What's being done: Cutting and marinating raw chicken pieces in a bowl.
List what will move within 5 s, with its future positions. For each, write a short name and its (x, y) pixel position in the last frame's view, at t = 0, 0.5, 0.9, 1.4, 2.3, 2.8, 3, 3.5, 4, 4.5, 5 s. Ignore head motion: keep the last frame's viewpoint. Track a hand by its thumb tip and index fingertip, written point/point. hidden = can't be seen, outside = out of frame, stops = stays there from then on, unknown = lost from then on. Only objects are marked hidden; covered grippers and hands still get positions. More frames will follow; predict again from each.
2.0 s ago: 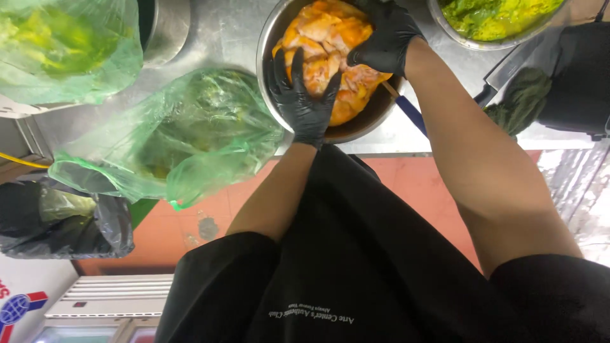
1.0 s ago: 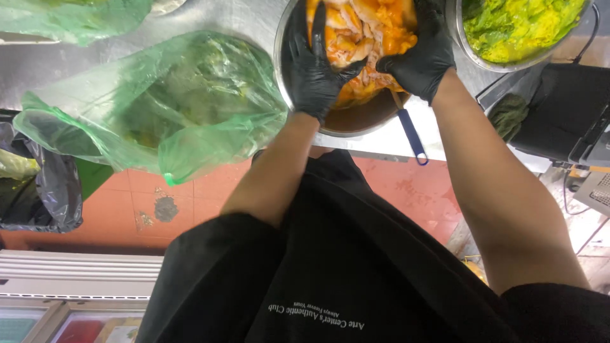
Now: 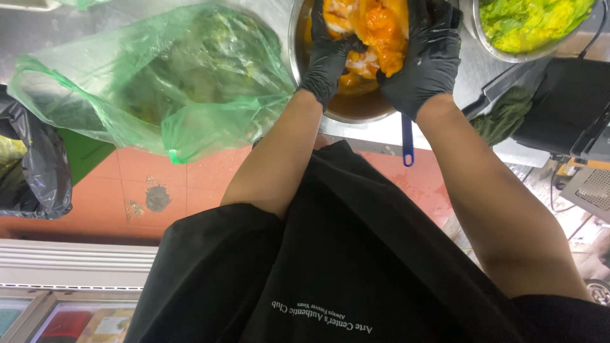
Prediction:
orange marinated raw chicken: (370, 33) (364, 41) (367, 43) (379, 18) (388, 47) (418, 41) (407, 48) (400, 50) (393, 59) (392, 58) (388, 63)
black-handled kitchen knife: (496, 90) (496, 90) (496, 90) (496, 90) (516, 107) (495, 92) (425, 69) (399, 72) (410, 89) (426, 65) (424, 75)
left hand: (361, 44)/outside (351, 42)/(341, 12) (353, 47)/(333, 5) (366, 47)/(368, 32) (370, 62)/(344, 18) (383, 84)/(380, 14) (374, 87)/(377, 20) (374, 87)/(369, 21) (373, 89)/(363, 25) (368, 89)/(368, 26) (365, 90)/(360, 26)
right hand: (378, 66)/outside (377, 67)/(411, 7) (372, 66)/(404, 8) (351, 74)/(399, 8) (509, 114)/(510, 108) (508, 136)/(489, 123) (438, 116)/(428, 106) (407, 107)/(407, 108) (424, 112)/(414, 120) (443, 75)/(423, 115) (441, 76)/(420, 119)

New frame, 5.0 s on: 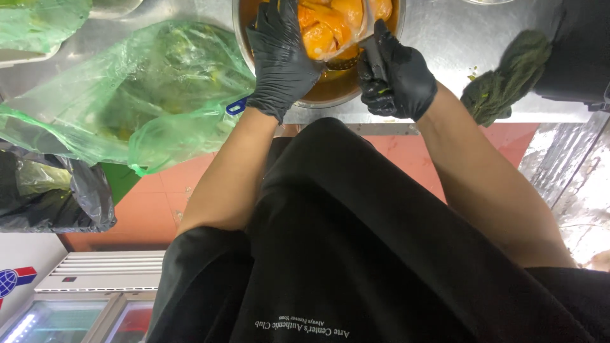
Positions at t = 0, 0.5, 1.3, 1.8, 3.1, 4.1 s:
orange marinated raw chicken: (335, 25) (337, 22) (339, 20) (337, 11) (334, 35) (327, 37)
black-handled kitchen knife: (368, 27) (356, 20) (403, 91) (418, 30) (359, 46) (382, 16)
left hand: (324, 60)/outside (328, 56)/outside (322, 60)/outside (322, 61)/outside (325, 66)/(278, 13) (320, 70)/(277, 14)
right hand: (382, 22)/(374, 76) (361, 22)/(364, 65) (432, 121)/(450, 126) (444, 74)/(438, 83) (377, 86)/(374, 83) outside/(405, 53)

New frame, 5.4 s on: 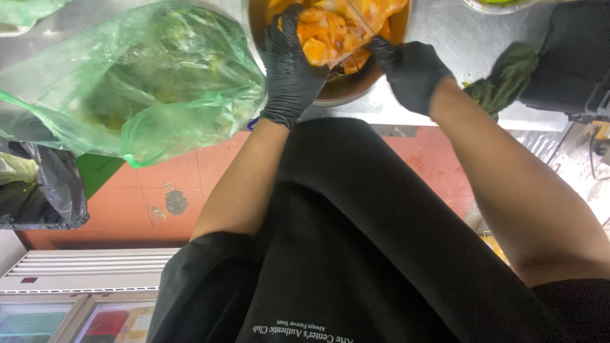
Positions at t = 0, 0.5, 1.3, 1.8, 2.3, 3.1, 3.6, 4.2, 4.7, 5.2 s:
orange marinated raw chicken: (343, 30) (322, 32) (363, 6) (365, 19) (365, 11) (379, 19) (392, 19) (403, 15) outside (381, 0)
black-handled kitchen knife: (362, 23) (376, 23) (381, 17) (377, 22) (401, 4) (488, 0) hidden hidden hidden hidden
blue-handled slotted spoon: (254, 122) (254, 122) (254, 122) (254, 122) (254, 122) (254, 122) (254, 122) (427, 86) (445, 61) (410, 99)
left hand: (330, 60)/(297, 6) (285, 36)/(278, 4) (345, 49)/outside (344, 36)/outside (357, 60)/outside (375, 52)/(326, 3) (381, 39)/(332, 9) (403, 8)/(348, 7) (407, 0)/outside (425, 20)/outside
right hand: (371, 43)/(391, 66) (387, 45)/(401, 83) (392, 42)/(399, 82) (391, 49)/(394, 66) (416, 31)/(428, 53) (513, 24)/(543, 27) outside outside outside outside

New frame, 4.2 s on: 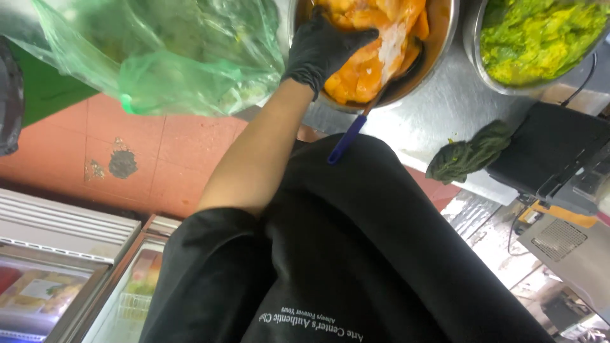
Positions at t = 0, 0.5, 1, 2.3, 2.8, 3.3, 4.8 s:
orange marinated raw chicken: (374, 46) (378, 29) (358, 22) (388, 24) (393, 43) (397, 61) (404, 60)
black-handled kitchen knife: hidden hidden hidden hidden (433, 135) (425, 142) (440, 109)
blue-handled slotted spoon: (363, 116) (392, 104) (358, 125) stops
left hand: (373, 38)/(330, 15) (379, 33)/(336, 2) (389, 59)/(377, 9) (377, 65)/(392, 15) unknown
right hand: (454, 12)/(476, 13) (439, 37)/(453, 36) (421, 19)/(433, 19) (509, 10)/(514, 25) (430, 170)/(434, 175) (416, 180)/(419, 176) (441, 149)/(428, 154)

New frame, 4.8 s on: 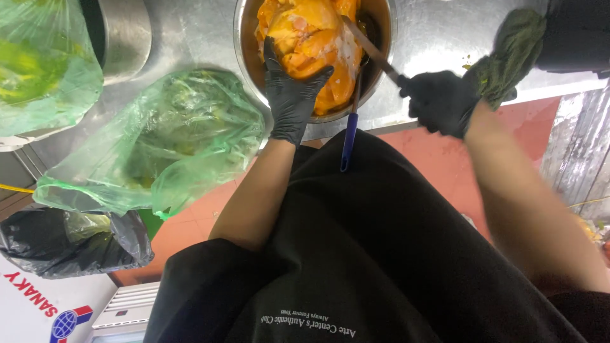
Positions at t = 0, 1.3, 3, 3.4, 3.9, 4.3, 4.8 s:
orange marinated raw chicken: (310, 46) (304, 38) (299, 46) (299, 41) (290, 46) (279, 45) (281, 37)
black-handled kitchen knife: (376, 55) (371, 34) (355, 19) (355, 44) (355, 81) (327, 67) (346, 41)
left hand: (334, 74)/(274, 38) (326, 75)/(265, 31) (326, 77)/(263, 41) (323, 73)/(258, 39) (318, 71)/(256, 35) (308, 51)/(255, 24) (316, 50)/(293, 29)
right hand: (403, 88)/(400, 99) (387, 44)/(405, 70) outside (436, 73)/(442, 92) (371, 118)/(371, 113) (333, 93)/(354, 108) (360, 53)/(378, 82)

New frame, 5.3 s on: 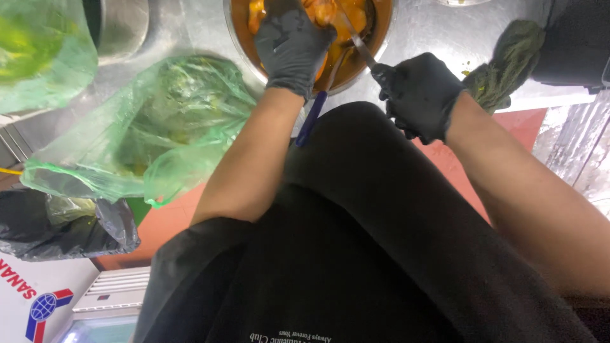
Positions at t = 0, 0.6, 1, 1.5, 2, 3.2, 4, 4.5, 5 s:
orange marinated raw chicken: (313, 17) (305, 9) (301, 3) (315, 6) (315, 8) (318, 3) (323, 15) (329, 16) (332, 20)
black-handled kitchen knife: (362, 50) (356, 29) (352, 16) outside outside (419, 37) stops
left hand: (329, 23)/(301, 7) (318, 13)/(298, 8) (327, 34)/outside (307, 44)/outside (309, 44)/outside (309, 59)/outside (311, 67)/outside (307, 76)/(292, 3) (296, 54)/outside
right hand: (374, 70)/(386, 102) (377, 44)/(402, 84) (360, 42)/(359, 46) (354, 9)/(356, 18) (358, 7)/(360, 17) (367, 18)/outside (360, 10)/outside (380, 5)/outside outside

